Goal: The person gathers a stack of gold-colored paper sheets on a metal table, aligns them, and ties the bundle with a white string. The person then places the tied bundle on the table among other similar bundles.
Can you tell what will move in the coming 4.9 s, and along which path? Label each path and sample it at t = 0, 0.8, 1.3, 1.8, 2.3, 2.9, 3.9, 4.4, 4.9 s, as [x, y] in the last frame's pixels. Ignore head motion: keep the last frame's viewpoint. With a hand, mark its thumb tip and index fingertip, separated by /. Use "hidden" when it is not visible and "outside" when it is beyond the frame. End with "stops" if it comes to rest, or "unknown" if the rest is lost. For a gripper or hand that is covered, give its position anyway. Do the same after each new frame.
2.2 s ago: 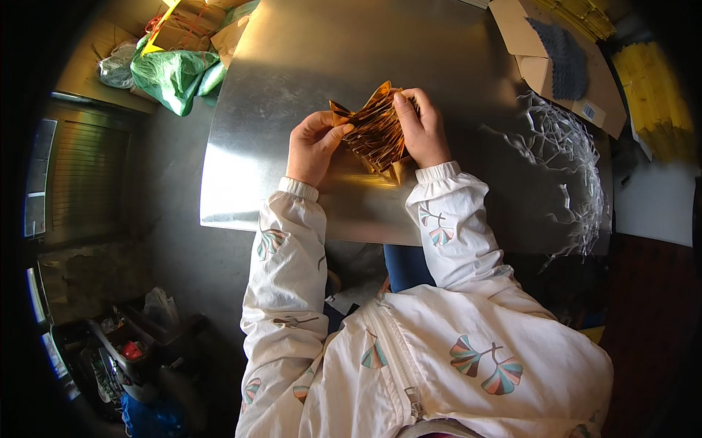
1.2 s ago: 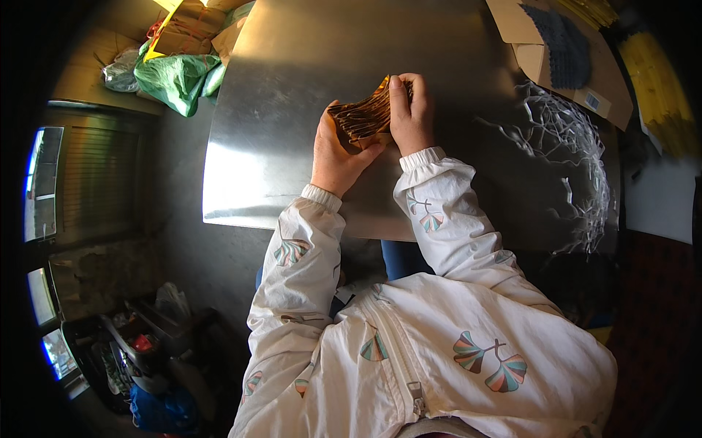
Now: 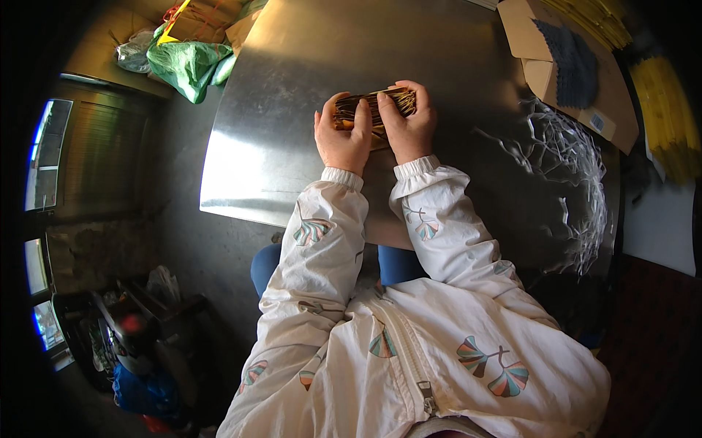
stack of folded gold paper sheets: [373, 109] [367, 100] [367, 101] [366, 106] [364, 111] [365, 113] [368, 131] [373, 121] [379, 119]
left hand: [360, 102]/[349, 95] [350, 76]/[348, 98] [348, 80]/[347, 97] [349, 82]/[346, 96] [351, 90]/[349, 94] [350, 90]/[348, 101] [331, 116]/[355, 109] [337, 114]/[355, 110] [313, 120]/[337, 112]
right hand: [381, 95]/[396, 86] [370, 76]/[390, 84] [367, 91]/[388, 92] [370, 135]/[390, 92] [372, 137]/[386, 104] [371, 131]/[386, 103] [351, 182]/[400, 102] [366, 158]/[390, 110] [380, 139]/[397, 114]

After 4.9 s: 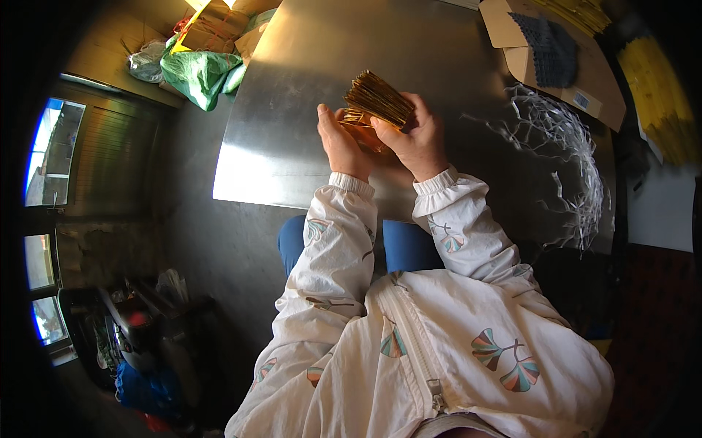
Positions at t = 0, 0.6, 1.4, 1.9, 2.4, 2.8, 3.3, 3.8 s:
stack of folded gold paper sheets: [374, 106] [369, 113] [364, 108] [368, 115] [366, 116] [367, 119] [363, 118] [351, 114]
left hand: [317, 110]/[338, 106] [375, 92]/[372, 93] [368, 90]/[375, 91] [368, 95]/[376, 96] [368, 97]/[374, 98] [368, 94]/[371, 94] [355, 97]/[359, 101] [345, 97]/[350, 100]
right hand: [375, 120]/[389, 99] [367, 129]/[380, 104] [360, 129]/[378, 99] [361, 134]/[380, 103] [363, 142]/[384, 105] [375, 146]/[384, 118] [373, 140]/[376, 110] [391, 98]/[371, 92]

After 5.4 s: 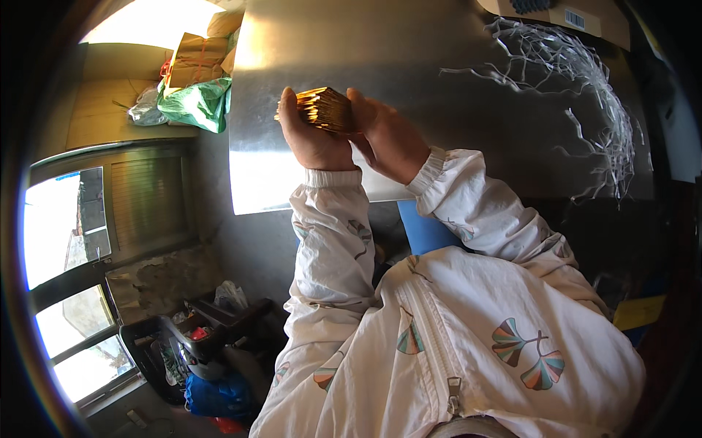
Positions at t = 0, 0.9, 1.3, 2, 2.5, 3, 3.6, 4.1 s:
stack of folded gold paper sheets: [320, 111] [361, 190] [350, 227] [347, 261] [341, 190] [352, 157] [340, 130] [347, 130]
left hand: [278, 95]/[299, 90] [375, 198]/[379, 176] [346, 222]/[363, 203] [340, 252]/[359, 232] [343, 180]/[362, 167] [354, 150]/[373, 142] [368, 145]/[360, 124] [374, 147]/[364, 126]
right hand: [348, 130]/[345, 105] [382, 206]/[370, 191] [376, 260]/[373, 215] [374, 290]/[324, 216] [375, 232]/[325, 141] [379, 189]/[347, 111] [336, 164]/[342, 87] [341, 156]/[349, 88]

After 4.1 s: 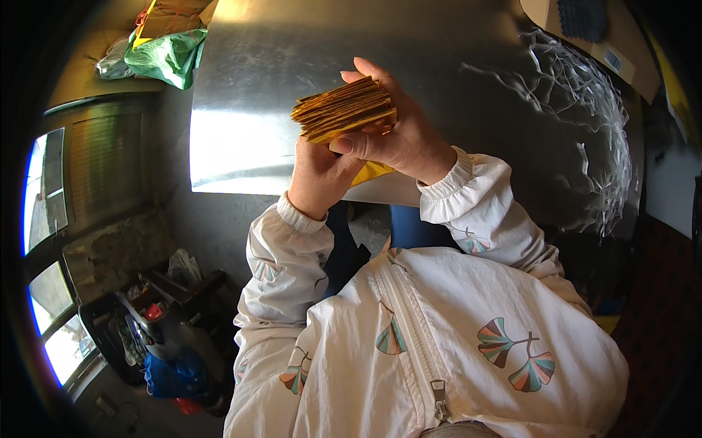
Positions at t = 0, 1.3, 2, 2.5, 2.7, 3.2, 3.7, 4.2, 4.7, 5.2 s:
stack of folded gold paper sheets: [346, 116] [365, 118] [363, 130] [392, 162] [402, 208] [400, 228] [372, 223] [339, 156] [336, 111] [343, 93]
left hand: [375, 144]/[366, 114] [345, 143]/[307, 99] [336, 96]/[331, 124] [370, 118]/[356, 143] [381, 172]/[369, 187] [375, 200]/[379, 212] [337, 187]/[342, 194] [296, 135]/[300, 145] [317, 107]/[308, 116] [323, 82]/[313, 88]
right hand: [335, 151]/[355, 64] [377, 128]/[373, 109] [364, 145]/[364, 140] [389, 176]/[390, 169] [401, 222]/[403, 207] [400, 248]/[404, 233] [373, 234]/[378, 208] [351, 123]/[365, 128] [351, 69]/[362, 83] [351, 69]/[367, 76]

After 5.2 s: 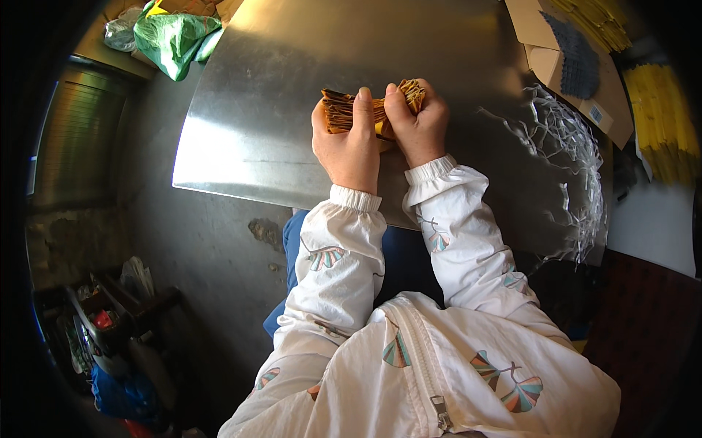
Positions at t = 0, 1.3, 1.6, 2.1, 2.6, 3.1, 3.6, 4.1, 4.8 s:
stack of folded gold paper sheets: [374, 111] [383, 108] [380, 105] [382, 104] [383, 104] [384, 103] [383, 102] [379, 97] [381, 95]
left hand: [361, 95]/[342, 99] [360, 92]/[350, 103] [360, 89]/[353, 100] [360, 89]/[357, 98] [362, 86]/[359, 95] [362, 84]/[360, 94] [361, 83]/[357, 85] [355, 78]/[354, 85] [354, 68]/[353, 82]
right hand: [388, 90]/[398, 101] [395, 84]/[400, 93] [396, 84]/[401, 89] [398, 84]/[400, 86] [399, 84]/[404, 84] [400, 81]/[403, 86] [400, 80]/[402, 82] [397, 76]/[399, 81] [399, 73]/[398, 81]

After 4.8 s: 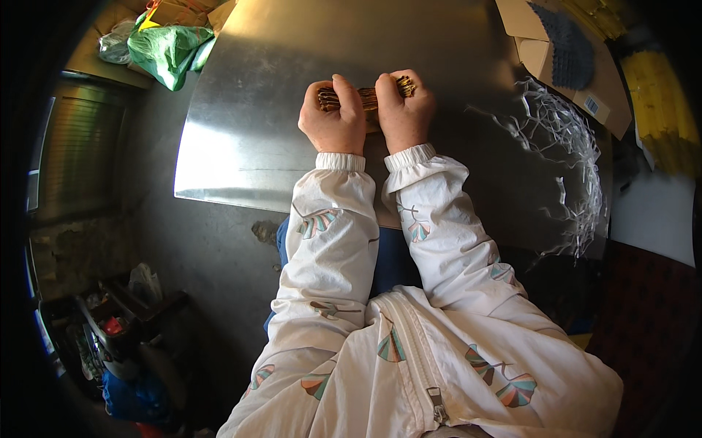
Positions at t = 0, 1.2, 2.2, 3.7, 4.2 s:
stack of folded gold paper sheets: [367, 99] [387, 114] [440, 104] [373, 121] [367, 120]
left hand: [339, 75]/[340, 88] [375, 29]/[348, 59] [463, 160]/[420, 102] [335, 119]/[361, 105] [352, 123]/[345, 113]
right hand: [385, 75]/[385, 84] [405, 122]/[398, 95] [477, 140]/[455, 98] [436, 175]/[426, 138] [434, 166]/[463, 85]

